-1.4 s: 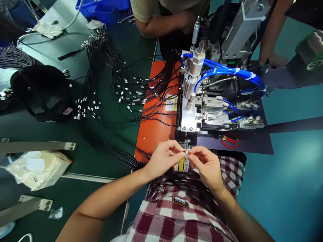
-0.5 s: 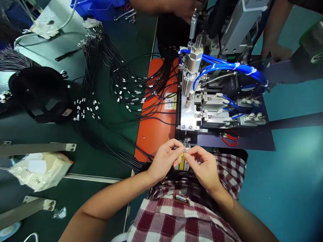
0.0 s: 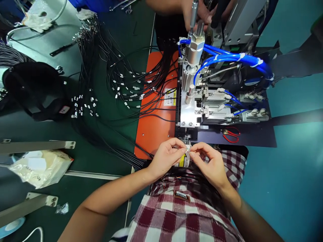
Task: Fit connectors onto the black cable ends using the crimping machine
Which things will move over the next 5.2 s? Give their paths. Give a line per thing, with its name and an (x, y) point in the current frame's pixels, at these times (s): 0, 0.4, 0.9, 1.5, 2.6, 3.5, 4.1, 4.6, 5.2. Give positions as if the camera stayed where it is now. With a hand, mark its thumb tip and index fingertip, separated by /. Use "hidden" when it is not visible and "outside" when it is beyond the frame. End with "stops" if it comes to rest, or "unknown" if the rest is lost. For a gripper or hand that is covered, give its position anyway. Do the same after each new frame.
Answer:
black cable with stripped end: (141, 149) (142, 149) (142, 149) (142, 149) (142, 150) (142, 148) (144, 140) (144, 138) (144, 138)
left hand: (189, 148)/(186, 149) (190, 150)/(185, 150) (191, 151)/(185, 152) (189, 150)/(185, 149) (188, 148)/(185, 150) (187, 149)/(183, 153) (183, 139)/(189, 139) (183, 140)/(188, 136) (183, 140)/(188, 137)
right hand: (191, 152)/(191, 152) (189, 151)/(190, 153) (188, 151)/(189, 153) (189, 149)/(189, 153) (188, 150)/(187, 150) (190, 155)/(191, 159) (194, 137)/(194, 140) stops

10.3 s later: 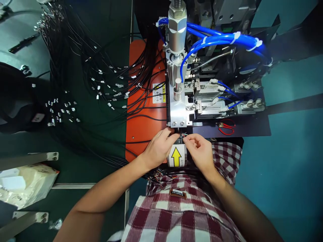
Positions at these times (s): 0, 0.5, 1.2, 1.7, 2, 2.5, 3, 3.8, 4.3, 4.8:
left hand: (175, 140)/(180, 136) (175, 140)/(179, 136) (177, 141)/(183, 135) (176, 141)/(182, 135) (174, 142)/(181, 135) (176, 142)/(181, 135) (176, 142)/(183, 134) (170, 144)/(177, 135) (158, 146)/(167, 135) (154, 150)/(160, 141)
right hand: (185, 139)/(185, 141) (187, 136)/(187, 138) (188, 137)/(188, 138) (186, 135)/(187, 139) (188, 131)/(187, 136) (187, 130)/(186, 136) (186, 129)/(186, 137) (185, 131)/(185, 136) (185, 132)/(186, 135) (193, 133)/(193, 136)

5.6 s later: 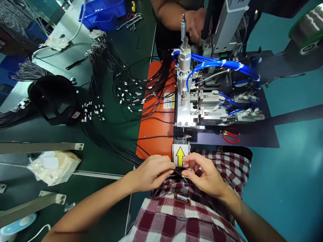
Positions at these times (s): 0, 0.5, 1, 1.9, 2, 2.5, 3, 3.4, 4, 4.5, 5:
black cable with stripped end: (144, 138) (144, 138) (144, 138) (143, 138) (143, 136) (144, 131) (145, 123) stops
black cable with stripped end: (174, 172) (167, 161) (167, 161) (167, 161) (167, 161) (167, 161) (142, 147) (142, 153) (142, 150) (142, 149) (142, 146)
left hand: (170, 172)/(175, 172) (173, 136)/(177, 137) (171, 138)/(178, 137) (163, 148)/(170, 135) (162, 148)/(169, 135) (162, 137)/(168, 126) (167, 162)/(166, 163) (179, 170)/(180, 167) (186, 157)/(189, 149) (185, 153)/(184, 151) (186, 147)/(186, 148)
right hand: (185, 171)/(184, 164) (190, 132)/(189, 136) (189, 132)/(189, 138) (189, 132)/(189, 138) (189, 132)/(189, 138) (218, 143)/(214, 144) (214, 151)/(211, 153) (191, 165)/(191, 171) (190, 152)/(190, 157) (185, 154)/(187, 157) (184, 151)/(186, 154)

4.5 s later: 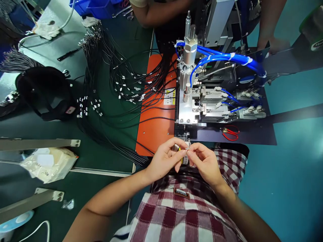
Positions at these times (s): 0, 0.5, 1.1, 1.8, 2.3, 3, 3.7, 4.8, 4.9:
left hand: (188, 151)/(186, 149) (188, 144)/(188, 145) (189, 145)/(186, 147) (188, 145)/(184, 147) (186, 144)/(182, 147) (187, 146)/(184, 149) (186, 147)/(183, 149) (190, 153)/(185, 155) (190, 153)/(185, 155)
right hand: (187, 151)/(188, 155) (185, 148)/(187, 152) (189, 147)/(190, 148) (185, 149)/(187, 153) (186, 148)/(187, 153) (190, 150)/(190, 150) (187, 151)/(189, 155) (191, 152)/(191, 157) (191, 152)/(191, 157)

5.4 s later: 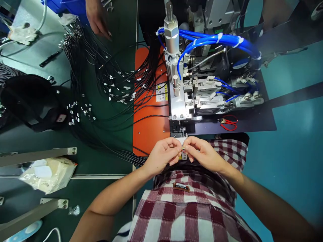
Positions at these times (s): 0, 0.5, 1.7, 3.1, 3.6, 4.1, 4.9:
left hand: (184, 147)/(180, 150) (184, 146)/(181, 149) (183, 144)/(181, 147) (183, 150)/(183, 150) (188, 153)/(185, 151) (183, 144)/(180, 147) (182, 157)/(180, 157)

